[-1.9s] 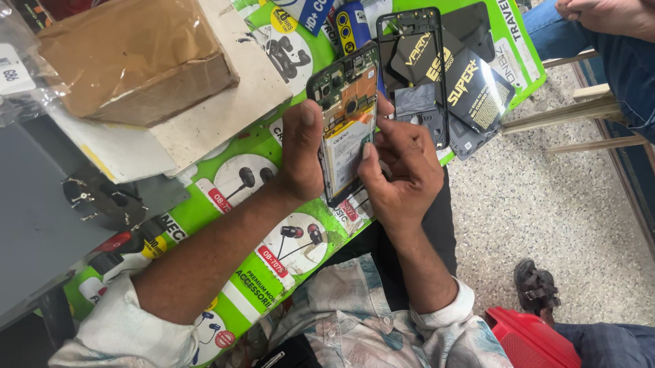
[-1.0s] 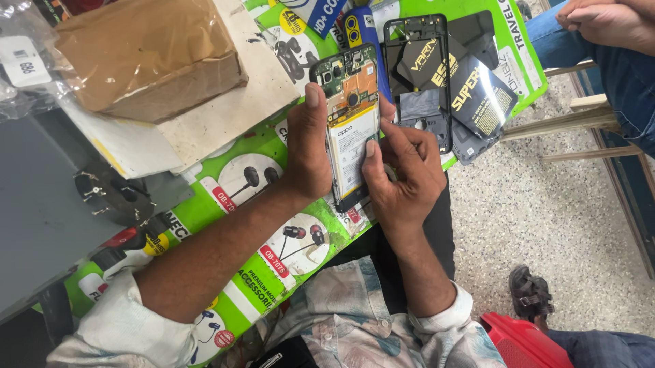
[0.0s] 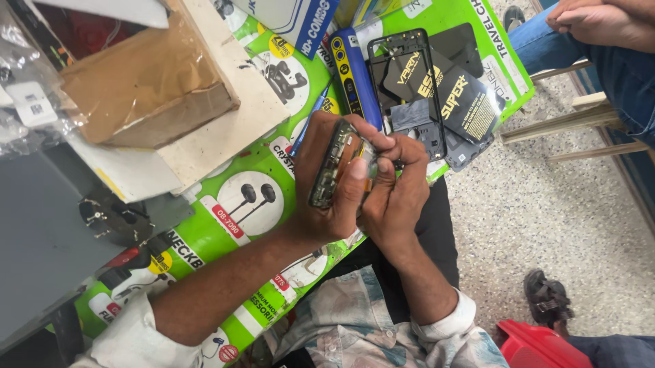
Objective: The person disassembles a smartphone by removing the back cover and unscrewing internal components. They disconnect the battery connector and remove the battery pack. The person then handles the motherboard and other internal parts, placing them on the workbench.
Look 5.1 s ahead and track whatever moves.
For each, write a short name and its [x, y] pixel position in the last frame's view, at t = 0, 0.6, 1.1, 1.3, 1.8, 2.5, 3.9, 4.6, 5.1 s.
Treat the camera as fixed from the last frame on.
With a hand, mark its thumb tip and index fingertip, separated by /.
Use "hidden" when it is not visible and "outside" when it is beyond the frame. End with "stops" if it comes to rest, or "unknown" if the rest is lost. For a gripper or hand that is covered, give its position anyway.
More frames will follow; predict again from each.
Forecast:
opened smartphone chassis: [346, 169] [331, 155] [350, 210] [351, 197] [347, 201] [341, 188] [428, 141] [412, 116] [394, 113]
white phone battery with yellow edges: [366, 164] [345, 172] [363, 203] [345, 192] [344, 201] [378, 192] [464, 86] stops
green motherboard with copper shield: [336, 164] [314, 138] [331, 214] [332, 200] [318, 202] [302, 204] [359, 135] [434, 60] [410, 56]
small orange flex cable: hidden hidden hidden hidden hidden hidden [404, 156] [387, 125] [373, 126]
left hand: [361, 162]/[375, 141] [335, 153]/[358, 115] [377, 139]/[375, 174] [387, 207]/[382, 177] [363, 176]/[367, 166] [344, 151]/[343, 143] [311, 99]/[347, 30] [381, 165]/[380, 44] [377, 144]/[365, 39]
right hand: [385, 148]/[390, 144] [363, 156]/[386, 145] [384, 169]/[395, 165] [367, 177]/[381, 176] [358, 187]/[374, 188] [440, 225]/[455, 216] [489, 162]/[517, 136] [369, 191]/[443, 132] [364, 190]/[426, 138]

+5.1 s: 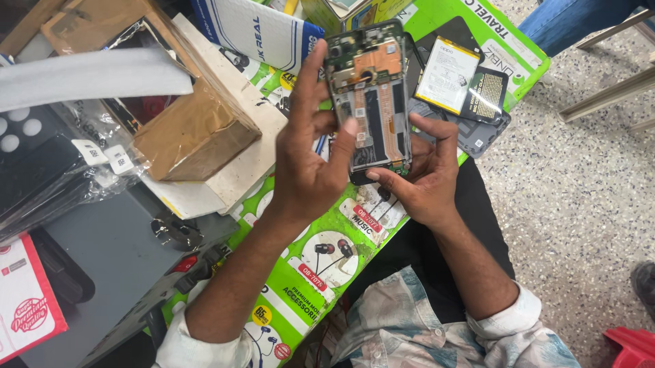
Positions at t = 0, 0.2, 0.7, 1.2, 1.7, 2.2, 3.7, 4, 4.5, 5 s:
opened smartphone chassis: [368, 102] [357, 109] [368, 98] [356, 110] [371, 98] [431, 105] [316, 130] [608, 143] [423, 102] [368, 107]
green motherboard with copper shield: [366, 58] [347, 67] [360, 56] [337, 70] [365, 54] [422, 48] [297, 99] [312, 92] [335, 82] [357, 73]
small orange flex cable: [360, 118] [350, 128] [361, 116] [353, 131] [451, 241] [278, 27] hidden hidden hidden hidden
left hand: [353, 124]/[318, 56] [341, 106]/[336, 91] [317, 102]/[301, 84] [351, 109]/[346, 99] [451, 273]/[458, 263] [401, 155]/[385, 80] [320, 129]/[338, 99] [260, 102]/[325, 76] [247, 106]/[305, 85] [295, 105]/[330, 83]
right hand: [373, 173]/[413, 118] [369, 175]/[402, 126] [387, 148]/[414, 107] [379, 158]/[402, 113] [385, 143]/[393, 112] [444, 134]/[410, 133] [352, 199]/[351, 151] [455, 177]/[503, 144] [419, 168]/[411, 153] [391, 162]/[396, 131]

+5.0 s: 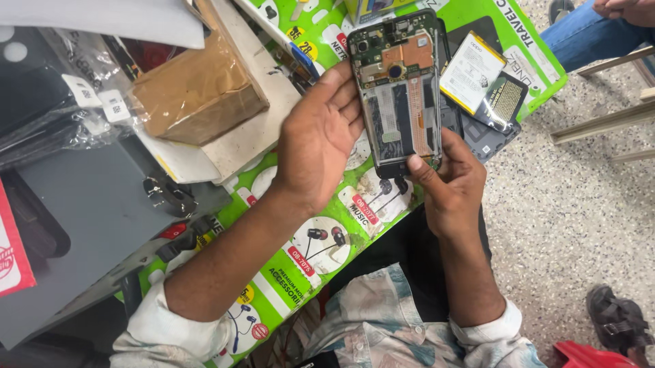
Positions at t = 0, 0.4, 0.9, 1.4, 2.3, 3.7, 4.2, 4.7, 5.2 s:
opened smartphone chassis: [397, 94] [379, 108] [402, 145] [401, 146] [402, 151] [381, 162] [370, 168] [372, 191] [372, 191]
green motherboard with copper shield: [393, 53] [381, 65] [414, 109] [412, 111] [412, 113] [460, 107] [473, 101] [438, 128] [404, 137]
left hand: [324, 78]/[366, 59] [381, 103]/[379, 69] [400, 139]/[408, 112] [398, 141]/[409, 111] [400, 144]/[409, 114] [380, 145]/[388, 118] [368, 157]/[364, 98] [389, 132]/[387, 94] [399, 139]/[394, 121]
right hand: [412, 159]/[421, 126] [401, 160]/[420, 129] [412, 142]/[448, 111] [411, 143]/[425, 130] [430, 135]/[457, 106] [459, 129]/[488, 108] [483, 123]/[490, 91] [447, 138]/[461, 127] [447, 143]/[457, 115]

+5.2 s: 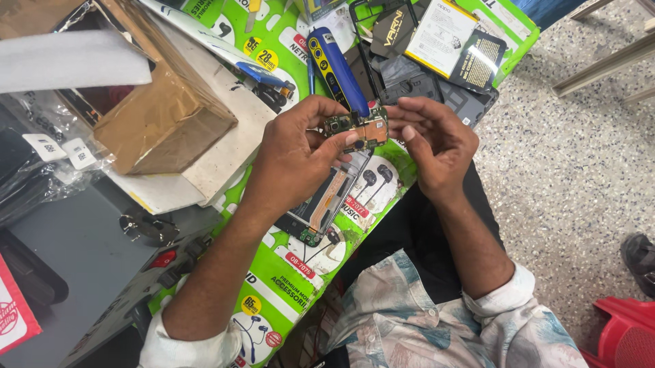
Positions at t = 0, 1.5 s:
right hand: [404, 128]/[407, 98] [395, 126]/[399, 117]

